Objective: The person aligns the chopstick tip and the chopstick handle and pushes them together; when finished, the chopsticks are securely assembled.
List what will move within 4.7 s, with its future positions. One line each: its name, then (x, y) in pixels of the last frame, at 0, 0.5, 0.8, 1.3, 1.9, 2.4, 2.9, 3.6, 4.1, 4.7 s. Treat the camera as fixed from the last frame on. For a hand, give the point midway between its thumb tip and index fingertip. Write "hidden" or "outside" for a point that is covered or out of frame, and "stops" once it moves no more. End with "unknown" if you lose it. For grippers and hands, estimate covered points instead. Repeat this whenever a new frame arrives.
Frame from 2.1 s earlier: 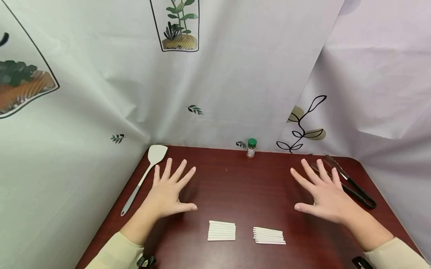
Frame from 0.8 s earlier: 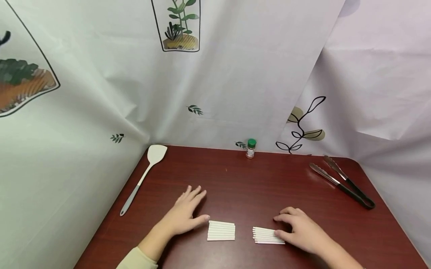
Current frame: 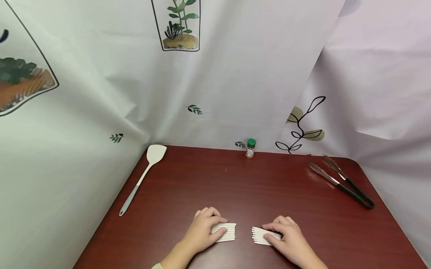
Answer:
bunch of white chopstick handles: (223, 232) (221, 245) (218, 252) (215, 255) stops
bunch of white chopstick tips: (265, 237) (264, 248) stops
white chopstick handle: hidden hidden (219, 241) (225, 232) (231, 218) (231, 220) (231, 222) (230, 217) (226, 215) (212, 208)
white chopstick tip: hidden hidden (264, 243) (260, 222) (253, 219) (254, 223) (254, 223) (252, 218) (246, 196) (219, 186)
left hand: (225, 229) (222, 240) (219, 247) (225, 235) (233, 222) (233, 225) (235, 227) (234, 222) (228, 219) (213, 217)
right hand: (262, 237) (261, 246) (262, 250) (253, 225) (243, 222) (243, 226) (244, 227) (246, 222) (245, 195) (216, 181)

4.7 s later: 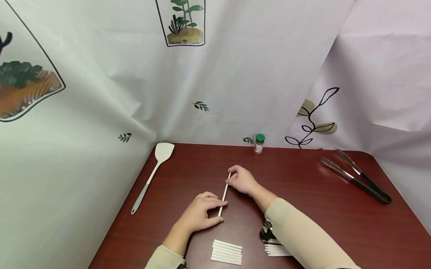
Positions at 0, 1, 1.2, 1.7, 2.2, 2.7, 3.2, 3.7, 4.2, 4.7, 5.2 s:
white chopstick handle: (222, 206) (209, 202) (211, 201) (207, 198) stops
white chopstick tip: (228, 183) (213, 180) stops
white chopstick handle: hidden hidden hidden hidden hidden hidden hidden hidden hidden (232, 247) (237, 232)
white chopstick tip: hidden hidden hidden hidden hidden hidden hidden hidden hidden (276, 246) (271, 232)
left hand: (223, 215) (209, 207) (209, 205) (205, 204) (210, 196) (235, 238) (233, 251) (231, 256) (230, 256) (232, 253) (239, 238)
right hand: (225, 178) (209, 175) (208, 174) (207, 175) (233, 189) (281, 221) (276, 248) (274, 256) (273, 254) (274, 254) (265, 237)

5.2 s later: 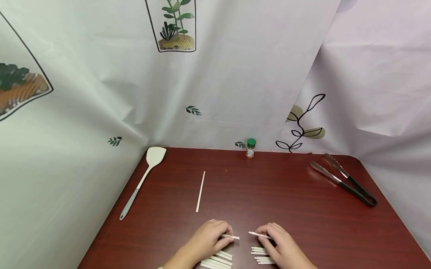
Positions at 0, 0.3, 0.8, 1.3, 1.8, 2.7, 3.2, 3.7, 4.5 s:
white chopstick handle: (228, 236) (230, 235) (232, 236) (234, 237) (233, 240) (234, 242) (234, 242) (232, 229) (236, 234)
white chopstick tip: (261, 235) (259, 235) (256, 240) (257, 240) (256, 241) (257, 242) (257, 241) (256, 226) (250, 209)
left hand: (230, 242) (232, 241) (235, 242) (237, 243) (238, 246) (238, 249) (238, 246) (232, 233) (233, 243)
right hand: (255, 240) (253, 237) (246, 245) (247, 245) (248, 245) (246, 247) (245, 246) (258, 229) (249, 206)

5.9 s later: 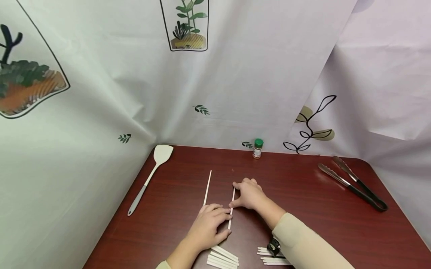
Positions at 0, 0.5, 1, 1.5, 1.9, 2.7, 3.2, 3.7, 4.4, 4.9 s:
white chopstick handle: (230, 219) (223, 208) (219, 204) stops
white chopstick tip: (234, 197) (225, 187) (221, 184) stops
left hand: (228, 228) (220, 216) (216, 210) (213, 209) (212, 209) (219, 213) (228, 229) (236, 245) (232, 262) (231, 263)
right hand: (229, 197) (220, 187) (216, 182) (213, 181) (212, 181) (219, 181) (250, 200) (263, 227) (265, 261) (265, 262)

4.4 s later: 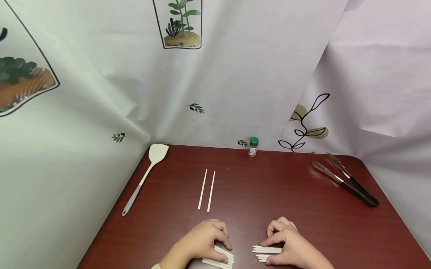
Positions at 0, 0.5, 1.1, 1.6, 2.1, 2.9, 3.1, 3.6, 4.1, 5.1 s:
white chopstick handle: hidden (223, 251) (224, 252) (227, 241) (232, 237) (235, 239) stops
white chopstick tip: hidden (265, 251) (267, 242) (269, 232) (265, 237) (260, 242) stops
left hand: (227, 260) (226, 261) (225, 262) (231, 249) (236, 244) (240, 246) stops
right hand: (260, 259) (260, 260) (260, 248) (259, 234) (254, 240) (248, 247) stops

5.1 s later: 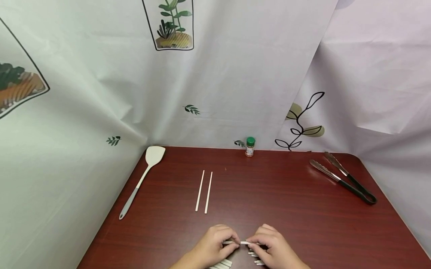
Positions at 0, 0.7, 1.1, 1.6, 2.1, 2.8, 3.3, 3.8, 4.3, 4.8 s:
white chopstick handle: (231, 242) (233, 236) (231, 230) (240, 237) (236, 230) (224, 213) (221, 209) (221, 208) (218, 206) (217, 204)
white chopstick tip: (256, 244) (259, 236) (256, 223) (251, 210) (239, 200) (225, 189) (221, 186) (221, 186) (219, 184) (218, 183)
left hand: (237, 249) (233, 242) (231, 237) (239, 251) (235, 239) (222, 224) (217, 215) stops
right hand: (245, 249) (254, 237) (257, 225) (251, 204) (235, 198) (220, 188) (217, 183) (218, 182) (216, 180) (215, 178)

